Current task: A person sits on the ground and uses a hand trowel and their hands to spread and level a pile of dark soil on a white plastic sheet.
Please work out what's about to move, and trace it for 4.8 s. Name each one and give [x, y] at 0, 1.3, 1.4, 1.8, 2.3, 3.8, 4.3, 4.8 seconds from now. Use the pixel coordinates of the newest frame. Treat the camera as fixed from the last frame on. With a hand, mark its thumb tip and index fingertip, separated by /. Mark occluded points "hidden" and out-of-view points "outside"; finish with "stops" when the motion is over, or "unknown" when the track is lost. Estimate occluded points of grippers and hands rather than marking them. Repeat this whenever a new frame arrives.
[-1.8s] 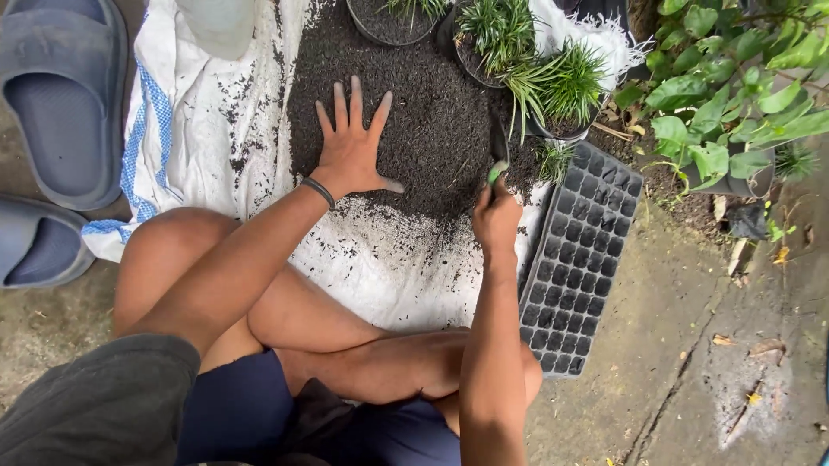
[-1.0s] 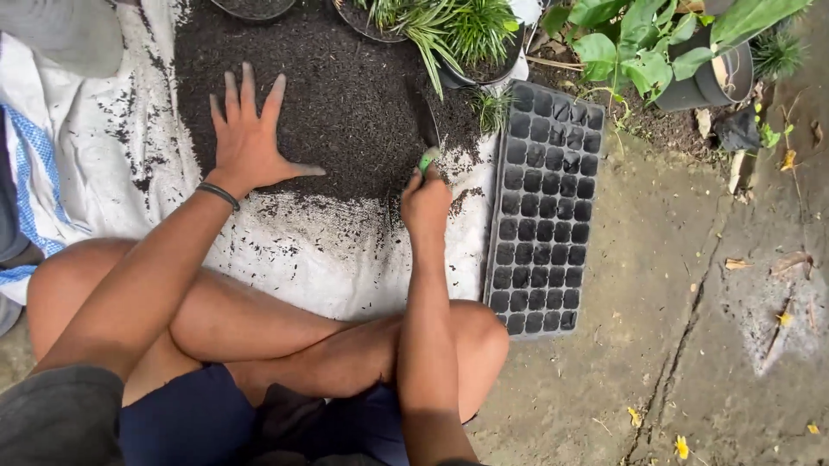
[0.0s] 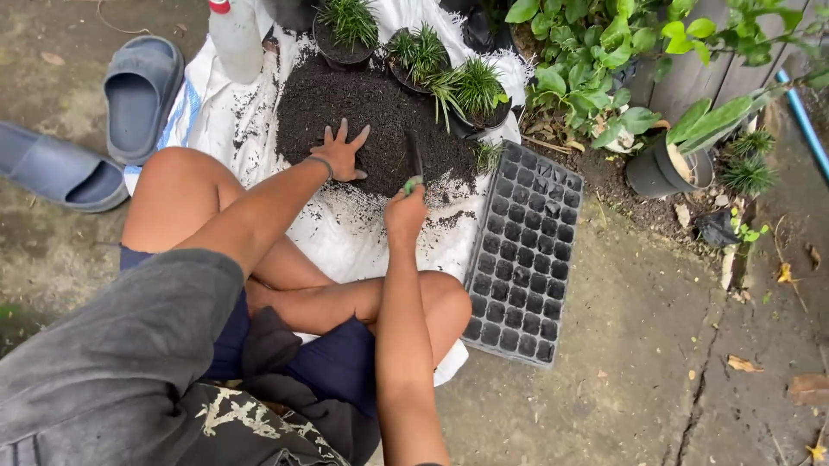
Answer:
hand trowel with green handle: [416, 172] [412, 133] [400, 106] [392, 97] [446, 175] [444, 143] [429, 128] [430, 155]
pile of dark soil: [369, 129] [358, 94] [350, 88] [349, 85] [370, 114] [375, 136] [368, 124] [380, 124]
left hand: [367, 174]/[368, 128] [358, 127]/[349, 85] [360, 126]/[349, 81] [357, 132]/[342, 78] [362, 148]/[346, 86] [411, 135]/[384, 75] [406, 130]/[391, 96] [375, 164]/[379, 101]
right hand: [404, 189]/[410, 188] [399, 158]/[409, 156] [386, 134]/[395, 131] [383, 127]/[388, 124] [435, 196]/[439, 194] [436, 161]/[439, 154] [424, 162]/[429, 151] [422, 186]/[426, 179]

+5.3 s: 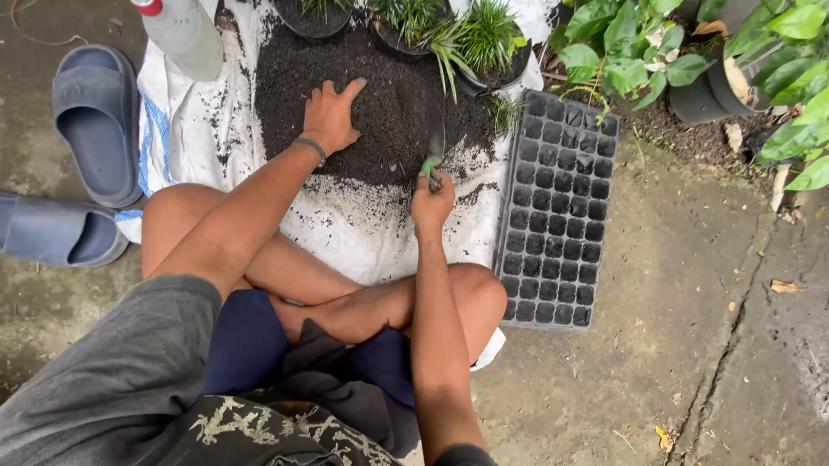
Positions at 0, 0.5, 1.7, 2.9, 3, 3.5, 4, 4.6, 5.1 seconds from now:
hand trowel with green handle: [434, 150] [383, 138] [415, 143] [408, 146] [396, 144] [411, 151] [402, 141] [435, 153] [404, 149]
pile of dark soil: [369, 110] [347, 109] [352, 108] [353, 111] [358, 111] [352, 121] [339, 109] [345, 107] [352, 109]
left hand: [347, 132]/[361, 82] [342, 164]/[309, 84] [338, 148]/[337, 99] [356, 150]/[363, 92] [351, 142]/[349, 109] [330, 160]/[304, 95] [345, 161]/[327, 82] [334, 150]/[332, 89] [348, 148]/[354, 81]
right hand: [423, 178]/[426, 172] [381, 172]/[381, 163] [405, 177]/[411, 168] [399, 182]/[405, 174] [389, 186]/[391, 176] [405, 188]/[414, 179] [395, 178]/[402, 169] [427, 183]/[430, 181] [395, 180]/[402, 174]

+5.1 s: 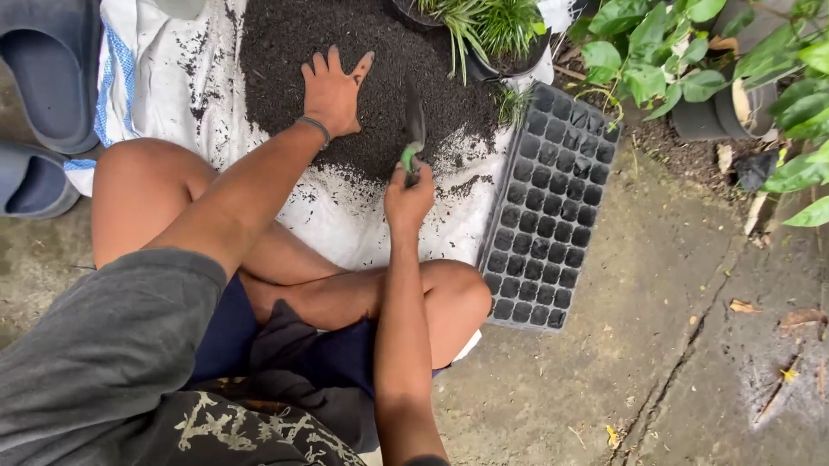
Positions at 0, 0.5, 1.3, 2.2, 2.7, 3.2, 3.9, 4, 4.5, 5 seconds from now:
hand trowel with green handle: [414, 136] [428, 137] [427, 103] [382, 124] [405, 133] [394, 132] [411, 122] [407, 121] [409, 133] [415, 118]
pile of dark soil: [363, 84] [372, 97] [333, 89] [331, 81] [343, 84] [359, 85] [378, 93] [372, 96] [353, 91] [357, 87]
left hand: [352, 125]/[367, 52] [351, 104]/[366, 49] [305, 124]/[313, 68] [324, 134]/[319, 46] [335, 135]/[332, 38] [336, 109]/[343, 46] [376, 74]/[368, 58] [360, 91]/[350, 50] [355, 146]/[355, 48] [330, 99]/[348, 50]
right hand: [401, 168]/[409, 162] [415, 168]/[417, 166] [421, 143]/[429, 137] [385, 168]/[389, 156] [399, 164]/[399, 156] [395, 151]/[392, 144] [405, 165]/[411, 151] [401, 163]/[405, 153] [397, 160]/[398, 156] [400, 160]/[409, 148]

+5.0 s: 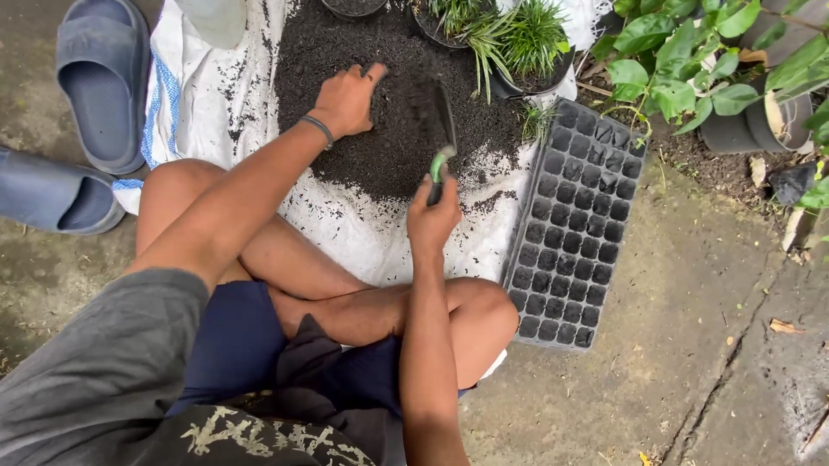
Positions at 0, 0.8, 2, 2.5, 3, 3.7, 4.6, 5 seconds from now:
hand trowel with green handle: [444, 140] [437, 169] [438, 150] [431, 132] [345, 175] [482, 149] [501, 154] [505, 154]
pile of dark soil: [386, 110] [394, 115] [383, 103] [404, 113] [355, 111] [366, 93] [413, 131] [412, 129]
left hand: [359, 121]/[377, 73] [379, 158]/[396, 94] [366, 126]/[374, 65] [380, 85]/[375, 65] [298, 107]/[298, 98] [392, 212]/[421, 183] [388, 190]/[418, 162] [404, 128]/[448, 77]
right hand: [428, 181]/[437, 169] [425, 198]/[429, 188] [425, 179]/[427, 171] [427, 175]/[431, 160] [359, 211]/[358, 195] [485, 188]/[489, 176] [498, 191]/[506, 178] [504, 191]/[512, 182]

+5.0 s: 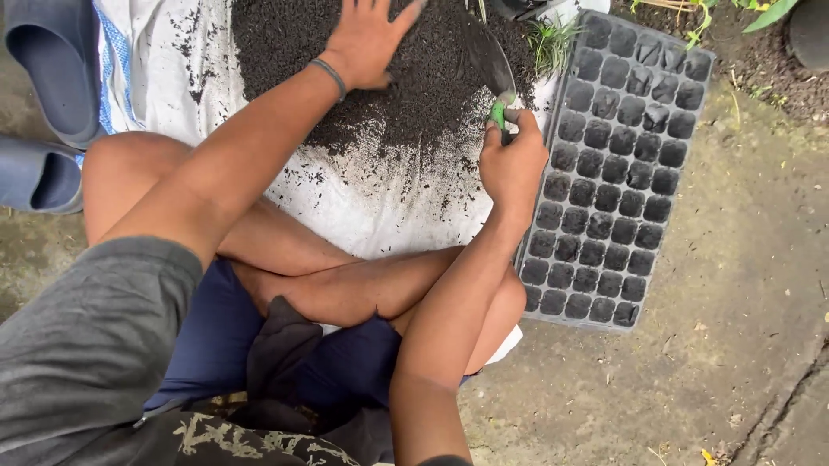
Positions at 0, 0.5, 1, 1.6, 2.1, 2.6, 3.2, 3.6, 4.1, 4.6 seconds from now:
hand trowel with green handle: [499, 84] [503, 77] [448, 74] [473, 87] [485, 83] stops
pile of dark soil: [376, 65] [355, 54] [340, 50] [351, 42] stops
dark gray plastic pot: hidden hidden hidden outside outside outside [355, 74] [379, 101] [362, 97] [355, 93]
dark green grass tuft: hidden hidden hidden outside outside outside [398, 40] [397, 31] [236, 20] [212, 37]
left hand: [382, 72]/outside [426, 110]/[439, 50] [342, 81]/outside outside outside outside [365, 81]/[345, 21] [378, 76]/[356, 19] [224, 48]/[189, 7] [351, 157]/[313, 60]
right hand: [496, 130]/[507, 117] [499, 124]/[507, 117] [433, 120]/[441, 106] [437, 120]/[461, 117] outside outside [390, 117]/[376, 131] [403, 131]/[385, 150] [389, 132]/[374, 152] [406, 118]/[389, 133]

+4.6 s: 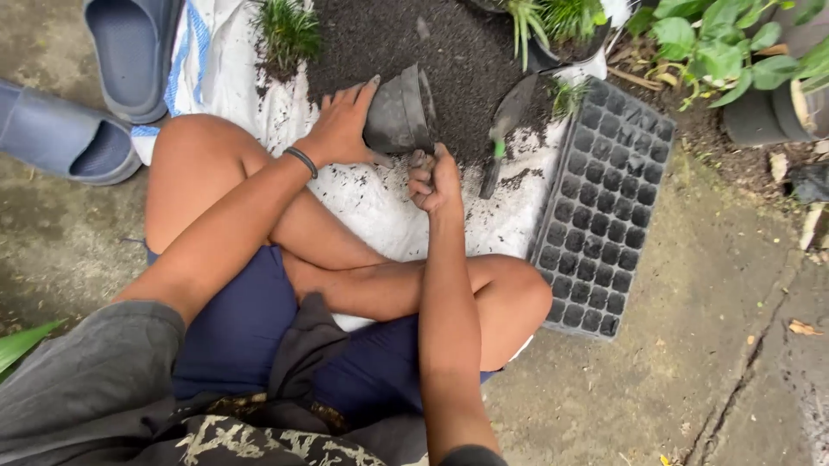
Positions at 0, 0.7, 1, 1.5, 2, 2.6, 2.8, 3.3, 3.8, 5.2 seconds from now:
pile of dark soil: [414, 58] [414, 58] [414, 58] [414, 58] [414, 58] [414, 58] [414, 58] [414, 58] [414, 58] [416, 79]
dark gray plastic pot: [400, 113] [407, 119] [423, 119] [425, 122] [427, 122] [422, 115] [417, 90] [397, 18] outside hidden
left hand: [386, 166]/[373, 78] [396, 164]/[382, 93] [404, 161]/[400, 89] [404, 163]/[403, 96] [428, 158]/[432, 85] [424, 149]/[428, 67] [418, 126]/[407, 31] [389, 73]/outside [357, 32]/outside [449, 141]/[446, 119]
right hand: [437, 142]/[422, 152] [456, 134]/[418, 163] [442, 135]/[454, 131] [454, 142]/[456, 143] [452, 146]/[447, 145] [460, 139]/[462, 138] [462, 120]/[449, 125] [437, 65]/[440, 71] outside [494, 156]/[484, 151]

